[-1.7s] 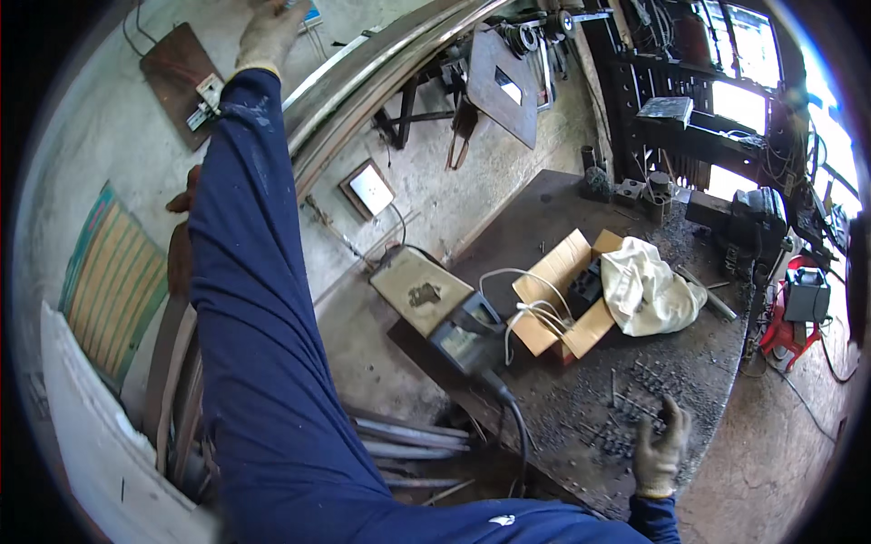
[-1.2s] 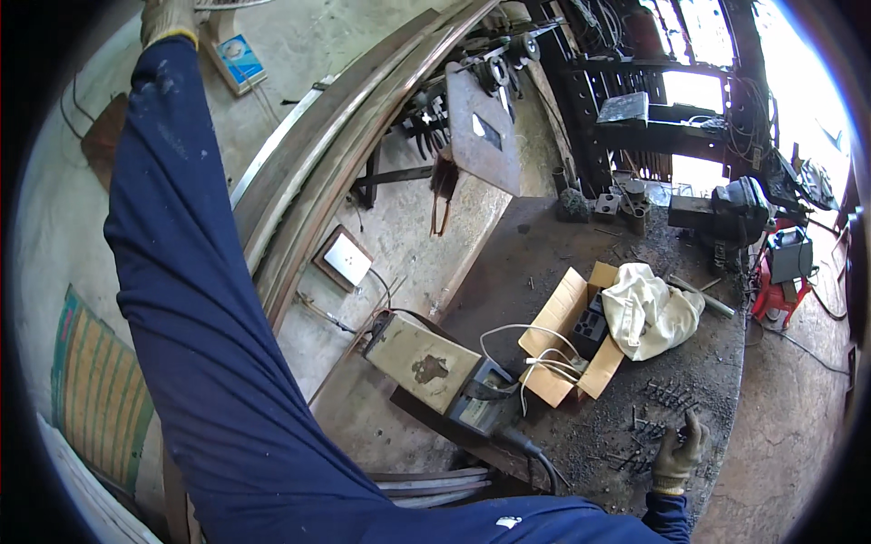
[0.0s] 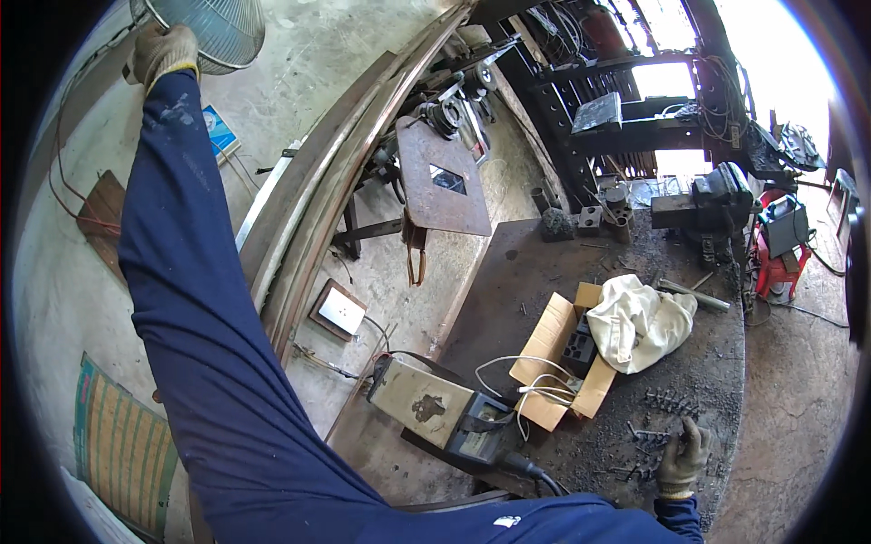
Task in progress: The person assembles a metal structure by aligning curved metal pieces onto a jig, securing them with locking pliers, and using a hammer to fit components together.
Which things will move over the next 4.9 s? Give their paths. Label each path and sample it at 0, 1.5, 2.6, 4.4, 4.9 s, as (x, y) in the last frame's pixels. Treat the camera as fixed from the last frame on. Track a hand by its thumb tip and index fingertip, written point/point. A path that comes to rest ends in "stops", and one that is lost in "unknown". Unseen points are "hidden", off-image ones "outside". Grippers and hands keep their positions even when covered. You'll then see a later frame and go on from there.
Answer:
left hand: (177, 24)/(171, 27) (182, 25)/(131, 50) (201, 8)/outside unknown
right hand: (681, 439)/(690, 420) (680, 436)/(691, 418) (683, 435)/(690, 420) (787, 477)/(793, 456) unknown

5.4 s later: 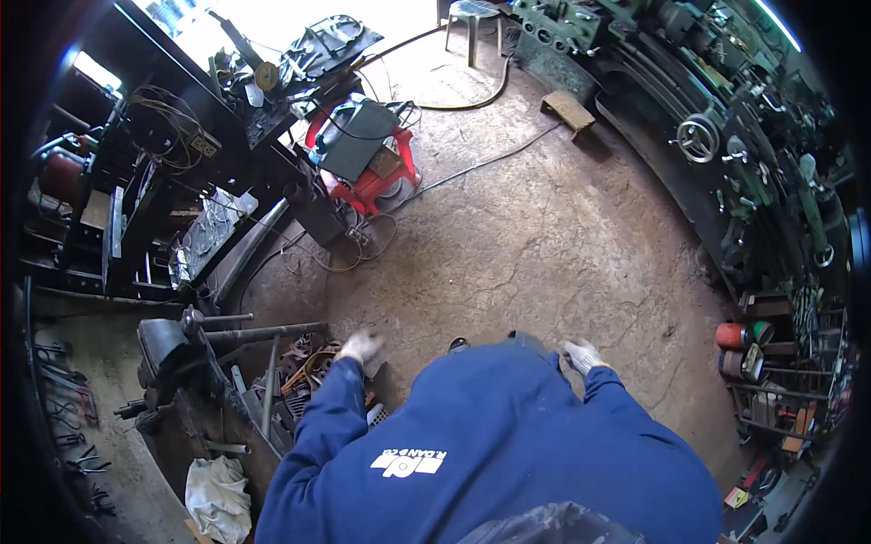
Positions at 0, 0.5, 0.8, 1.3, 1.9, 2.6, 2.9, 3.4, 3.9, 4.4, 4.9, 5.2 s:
left hand: (388, 338)/(381, 333) (403, 220)/(395, 222) (408, 97)/(403, 96) outside (330, 41)/(324, 45) (380, 24)/(371, 26) (454, 80)/(450, 87) (525, 155)/(524, 166) (605, 250)/(604, 254) (609, 426)/(609, 424) outside outside
right hand: (567, 342)/(565, 348) (572, 252)/(576, 261) (515, 61)/(514, 65) (422, 22)/(423, 28) (371, 32)/(373, 37) (391, 43)/(394, 47) (419, 53)/(423, 51) (429, 109)/(433, 107) (400, 262)/(401, 262) (402, 532)/(396, 530) outside outside

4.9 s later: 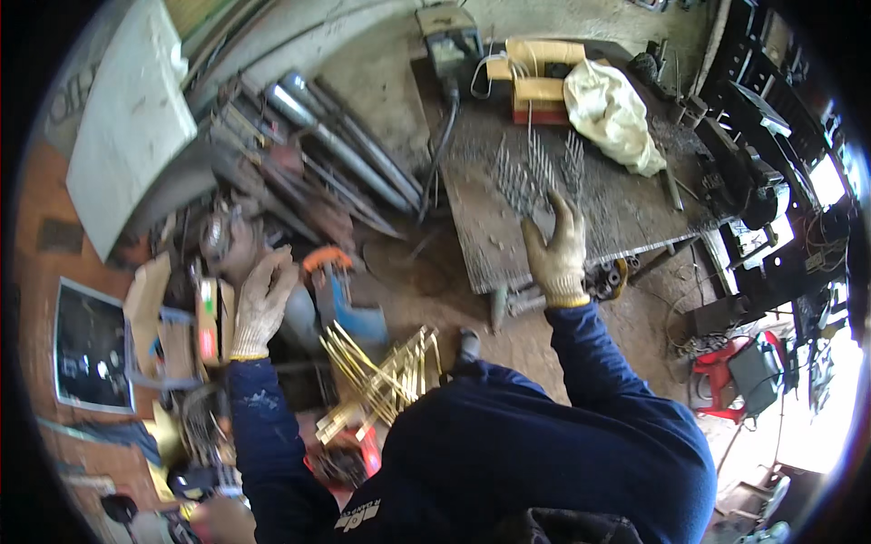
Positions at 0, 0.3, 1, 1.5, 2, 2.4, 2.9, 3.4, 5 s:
left hand: (287, 273)/(282, 255) (273, 77)/(276, 61) unknown
right hand: (529, 226)/(552, 194) (512, 222)/(546, 195) (538, 200)/(573, 226) (533, 198)/(566, 236) (534, 211)/(562, 243) (537, 217)/(563, 252) (530, 204)/(562, 240) (529, 201)/(559, 236) (513, 189)/(559, 206)

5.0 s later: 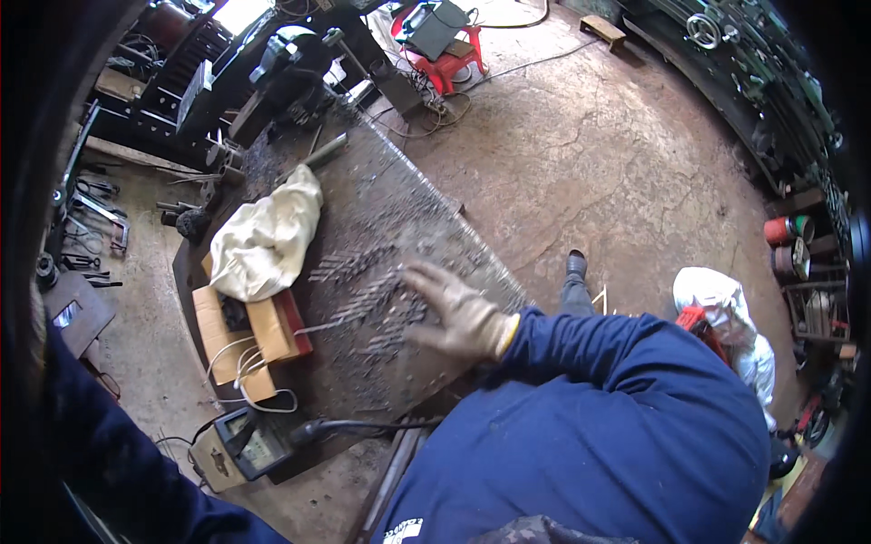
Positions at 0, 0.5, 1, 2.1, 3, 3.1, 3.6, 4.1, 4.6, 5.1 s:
right hand: (414, 324)/(411, 266) (603, 164)/(585, 159) (582, 82)/(571, 85) outside outside outside outside outside outside outside

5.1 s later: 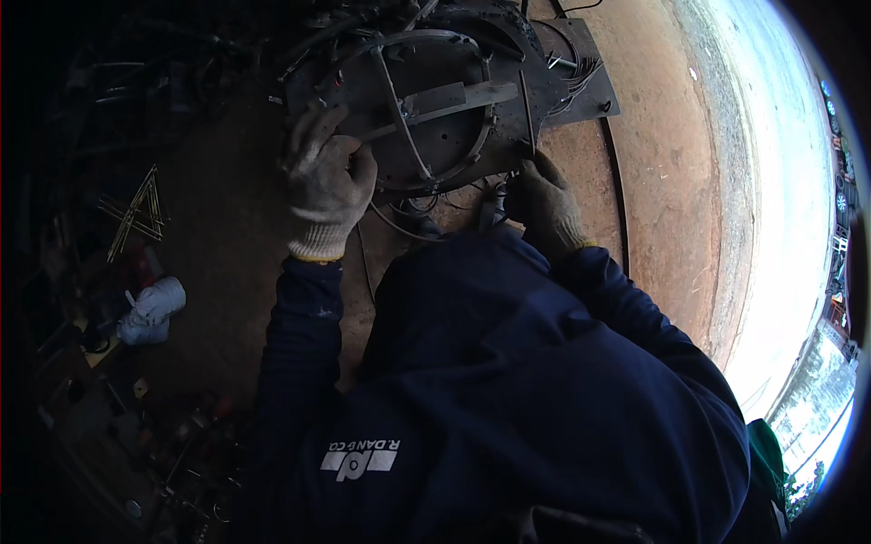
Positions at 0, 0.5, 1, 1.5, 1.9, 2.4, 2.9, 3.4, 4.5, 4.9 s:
U-shaped curved metal rod: (435, 239) (430, 233) (416, 228) (410, 229) (414, 221) (418, 199) (428, 195) (430, 199) (433, 211) (432, 212)
left hand: (359, 145)/(349, 134) (372, 141)/(350, 111) (362, 143)/(345, 116) (360, 148)/(350, 117) (359, 148)/(350, 117) (351, 140)/(321, 97) (354, 153)/(325, 133) (354, 152)/(309, 128) (357, 159)/(313, 139) (347, 163)/(304, 144)
right hand: (525, 160)/(514, 149) (521, 150)/(507, 139) (508, 136)/(495, 123) (512, 132)/(495, 118) (503, 121)/(487, 112) (496, 120)/(489, 115) (490, 121)/(491, 112) (478, 126)/(483, 87) (461, 112)/(461, 81) (458, 111)/(456, 81)

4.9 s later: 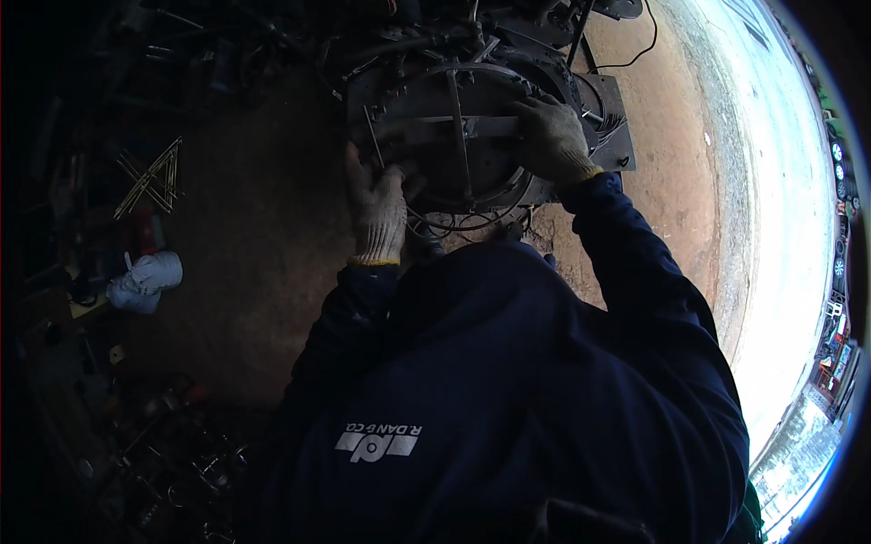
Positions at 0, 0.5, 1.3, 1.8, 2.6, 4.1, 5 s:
U-shaped curved metal rod: (465, 228) (461, 233) (467, 211) (468, 214) (462, 208) (458, 209) (517, 150)
left hand: (399, 167)/(360, 142) (391, 166)/(360, 150) (427, 205)/(424, 184) (397, 166)/(398, 162) (400, 174)/(384, 171) (387, 154)/(382, 148) (430, 175)/(417, 127)
right hand: (504, 143)/(507, 117) (502, 141)/(513, 121) (502, 140)/(504, 116) (506, 139)/(500, 109) (523, 134)/(539, 96) (522, 173)/(521, 172) (419, 209)/(410, 162)

